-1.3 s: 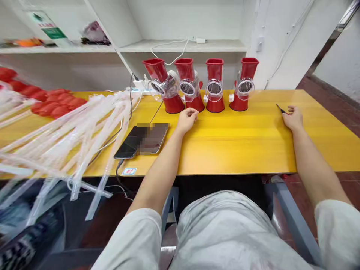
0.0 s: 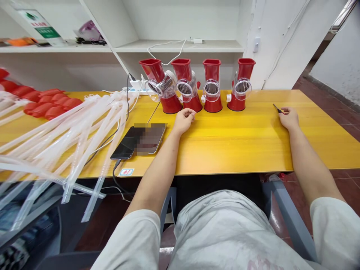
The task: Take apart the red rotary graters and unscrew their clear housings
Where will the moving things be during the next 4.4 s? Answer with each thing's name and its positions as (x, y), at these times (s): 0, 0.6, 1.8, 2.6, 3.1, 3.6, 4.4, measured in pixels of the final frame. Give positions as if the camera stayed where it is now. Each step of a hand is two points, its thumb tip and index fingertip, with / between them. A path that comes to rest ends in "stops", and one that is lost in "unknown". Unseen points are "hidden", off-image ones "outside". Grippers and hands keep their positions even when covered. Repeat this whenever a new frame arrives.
red grater base: (236, 103) (236, 103) (239, 136) (237, 141) (239, 146) (232, 151) (222, 141)
red food pusher: (245, 68) (245, 68) (252, 98) (296, 62) (287, 88) (278, 114) (278, 114)
clear grater housing: (241, 86) (241, 86) (246, 115) (251, 111) (253, 118) (235, 118) (219, 109)
white crank with red knob: hidden hidden hidden (193, 133) hidden hidden (242, 136)
metal grating drum: (242, 87) (242, 87) (245, 116) (247, 118) (246, 124) (234, 124) (216, 118)
left hand: (196, 114)/(195, 114) (197, 114)/(195, 114) (247, 122)/(243, 99) (247, 129)/(240, 106) (238, 128)/(248, 103) (243, 142)/(230, 109) (216, 126)/(219, 107)
right hand: (277, 110)/(281, 109) (267, 94)/(282, 81) (249, 128)/(248, 100) (315, 30)/(306, 46) (263, 104)/(256, 98) unknown

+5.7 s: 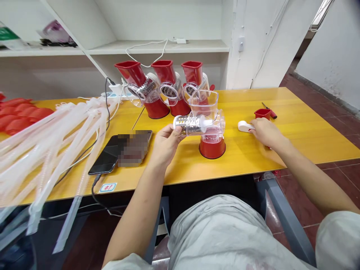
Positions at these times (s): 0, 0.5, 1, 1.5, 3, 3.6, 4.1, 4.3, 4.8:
red grater base: (213, 147) (213, 147) (213, 147) (213, 143) (211, 156) (201, 132) (196, 129) stops
clear grater housing: (206, 114) (206, 114) (206, 114) (201, 108) hidden (235, 103) stops
white crank with red knob: (248, 127) (257, 130) (257, 130) (257, 130) (257, 130) (257, 130) (248, 129) (236, 142) (220, 172)
metal grating drum: (191, 125) (181, 135) hidden hidden (280, 117) stops
left hand: (182, 126)/(180, 132) (157, 125)/(173, 127) (212, 147)/(175, 124) (204, 126)/(192, 108) (246, 119)/(236, 102) (206, 130)/(206, 114) (248, 142)/(235, 130) (233, 133)/(229, 132) (219, 150)/(227, 156)
right hand: (245, 129)/(247, 124) (212, 186)/(221, 112) unknown

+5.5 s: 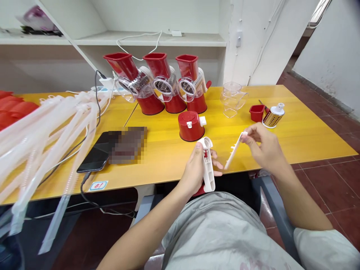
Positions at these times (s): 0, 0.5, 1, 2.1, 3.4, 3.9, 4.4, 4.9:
red grater base: (191, 126) (191, 126) (191, 126) (232, 133) (254, 124) stops
white crank with red knob: (208, 166) (237, 142) (248, 130) (268, 130) stops
white crank cover strip: (235, 151) (265, 128) (265, 128) (265, 128) hidden hidden hidden hidden
red grater base with clear housing: (192, 94) (192, 94) (192, 94) (192, 94) (191, 112) (180, 132) stops
red food pusher: (187, 66) (187, 66) (187, 66) (187, 66) (178, 82) (161, 101) (163, 101) (166, 99)
white crank with red knob: (203, 80) (203, 80) (203, 80) (203, 80) (206, 96) (201, 137) (200, 140) (218, 142)
metal grating drum: (188, 88) (188, 88) (188, 88) (188, 88) (187, 103) (171, 125) (171, 124) (176, 124)
left hand: (205, 134)/(213, 146) (223, 128)/(227, 126) (231, 123)/(233, 124) (238, 141)/(232, 115) (189, 115)/(173, 92) (168, 141)/(168, 110) (179, 134)/(166, 106) (186, 154)/(155, 133)
right hand: (241, 135)/(244, 137) (245, 137)/(239, 134) (249, 133)/(252, 128) (228, 143)/(224, 113) (223, 112)/(217, 104) (203, 132)/(199, 136) (198, 136)/(194, 142) (221, 142)/(215, 148)

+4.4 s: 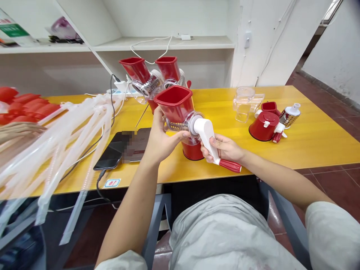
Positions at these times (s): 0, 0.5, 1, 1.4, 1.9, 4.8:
white crank with red knob: (210, 142) (228, 144) (221, 171) (218, 173) (223, 190) (219, 210)
left hand: (189, 135)/(176, 108) (197, 156)/(168, 134) (223, 164)/(210, 156) (212, 163)/(214, 154) (227, 163)/(221, 164) (240, 185)/(233, 191)
right hand: (207, 137)/(202, 144) (230, 144)/(224, 150) (218, 195)/(217, 185) (232, 169)/(228, 179) (225, 166)/(226, 174) (225, 197)/(231, 192)

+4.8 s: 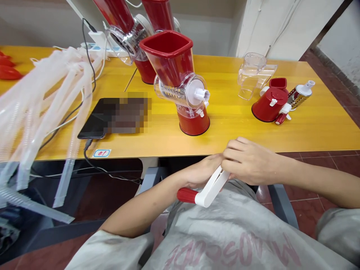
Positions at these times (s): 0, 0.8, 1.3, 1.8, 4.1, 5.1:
red grater base: (269, 104) (269, 104) (269, 104) (269, 104) (269, 104) (282, 89)
white crank with red knob: (214, 186) (210, 177) (209, 181) (211, 187) (298, 113) (323, 112)
white crank cover strip: (211, 182) (212, 176) (210, 178) (213, 174) hidden hidden
right hand: (220, 174)/(227, 170) (236, 168)/(225, 160) (233, 174)/(224, 162) (232, 169)/(226, 163) (282, 121)/(281, 122) (302, 119)/(308, 119)

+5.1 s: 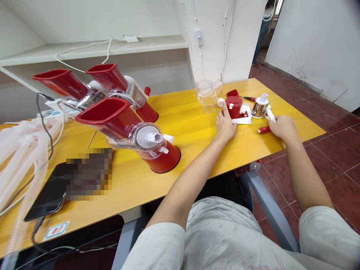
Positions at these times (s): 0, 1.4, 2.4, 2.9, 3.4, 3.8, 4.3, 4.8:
red-handled screwdriver: (250, 98) hidden (225, 129) stops
red grater base: (234, 107) (207, 116) stops
red grater base with clear housing: (154, 147) (151, 148) (142, 153) (142, 153) (142, 153) (164, 148) (166, 151) (169, 147)
red food pusher: (108, 119) (120, 115) (107, 125) (107, 125) (107, 125) (136, 115) (140, 119) (224, 3)
white crank with red knob: (271, 117) (258, 118) (258, 118) (258, 118) (258, 118) hidden hidden hidden
metal grating drum: (138, 139) (143, 140) (114, 149) (81, 204) (253, 135) (217, 138) stops
left hand: (236, 124)/(225, 101) (164, 158)/(134, 140) (105, 158)/(111, 151) (101, 178)/(127, 157) (136, 172)/(82, 162) (165, 154)/(141, 138) (165, 149)/(131, 120) (170, 143)/(145, 122)

